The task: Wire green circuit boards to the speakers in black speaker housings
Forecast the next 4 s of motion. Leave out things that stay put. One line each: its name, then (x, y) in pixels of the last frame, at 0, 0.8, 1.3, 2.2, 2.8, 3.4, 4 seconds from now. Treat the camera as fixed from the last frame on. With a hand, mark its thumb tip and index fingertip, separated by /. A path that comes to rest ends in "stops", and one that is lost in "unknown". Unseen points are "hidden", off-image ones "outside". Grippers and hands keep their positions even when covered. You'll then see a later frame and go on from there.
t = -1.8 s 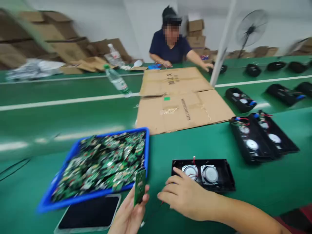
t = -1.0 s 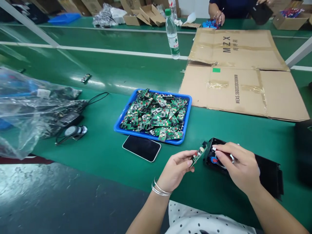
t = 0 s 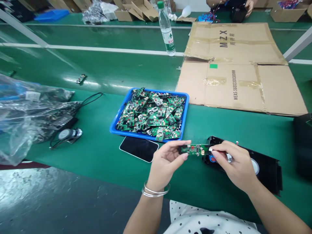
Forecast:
green circuit board: (192, 150) (198, 168) (199, 168) (203, 178) (226, 168) (228, 165) (226, 164)
left hand: (189, 155)/(187, 144) (197, 157)/(198, 150) (203, 164)/(201, 152) (204, 179)/(206, 167) (226, 175)/(223, 162) (230, 169)/(235, 159) (225, 166)/(233, 160)
right hand: (214, 152)/(209, 154) (207, 165)/(201, 163) (209, 172)/(202, 169) (246, 158)/(241, 155) (246, 158)/(242, 158) (234, 163)/(236, 171) (232, 164)/(230, 167)

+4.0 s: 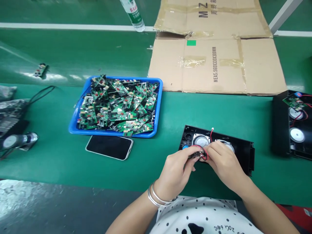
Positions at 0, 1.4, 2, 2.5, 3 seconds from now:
green circuit board: (197, 155) (203, 149) (204, 152) (207, 153) (210, 152)
left hand: (195, 158)/(203, 151) (202, 155)/(200, 146) (204, 158)/(203, 151) (209, 160)/(209, 154) (211, 160)/(213, 155)
right hand: (203, 155)/(204, 157) (215, 156)/(212, 151) (216, 154)/(214, 155) (217, 150)/(217, 155) (219, 151)/(219, 155)

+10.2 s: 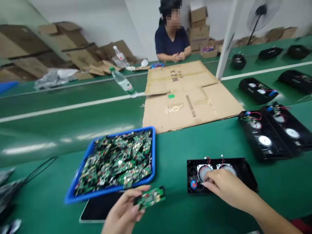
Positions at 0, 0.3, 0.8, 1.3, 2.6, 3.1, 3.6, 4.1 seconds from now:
green circuit board: hidden (174, 202) (180, 194) (173, 193) (174, 199) (174, 198) (171, 196) (202, 188)
right hand: (205, 182)/(204, 185) (200, 173)/(194, 163) (204, 164)/(201, 164) (207, 156)/(205, 156) (180, 188)/(178, 194) (182, 194)/(179, 198) (214, 172)/(210, 172) (217, 174)/(215, 176)

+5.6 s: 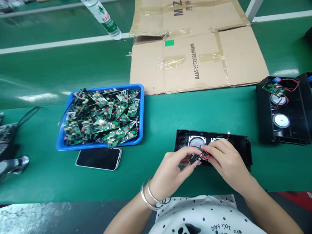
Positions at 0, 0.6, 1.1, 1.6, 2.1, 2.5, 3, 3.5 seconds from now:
green circuit board: (197, 157) (195, 150) (195, 149) (196, 151) (196, 155) (193, 153) (192, 153) (191, 155)
left hand: (198, 163)/(202, 156) (194, 156)/(191, 147) (196, 154)/(196, 143) (196, 156)/(200, 141) (197, 160)/(203, 150) (194, 159)/(195, 147) (191, 148)/(180, 161) (190, 153)/(188, 156)
right hand: (208, 153)/(204, 151) (217, 147)/(221, 141) (209, 154)/(204, 155) (204, 156)/(202, 160) (204, 152)/(207, 158) (234, 149)/(233, 145) (213, 169)/(212, 140) (216, 162)/(210, 145)

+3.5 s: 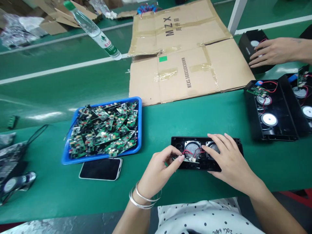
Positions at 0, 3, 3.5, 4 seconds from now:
green circuit board: hidden hidden (100, 144) (104, 152)
left hand: (183, 156)/(182, 160) (117, 155)/(118, 146) (97, 149)/(96, 144) (84, 157)/(97, 155)

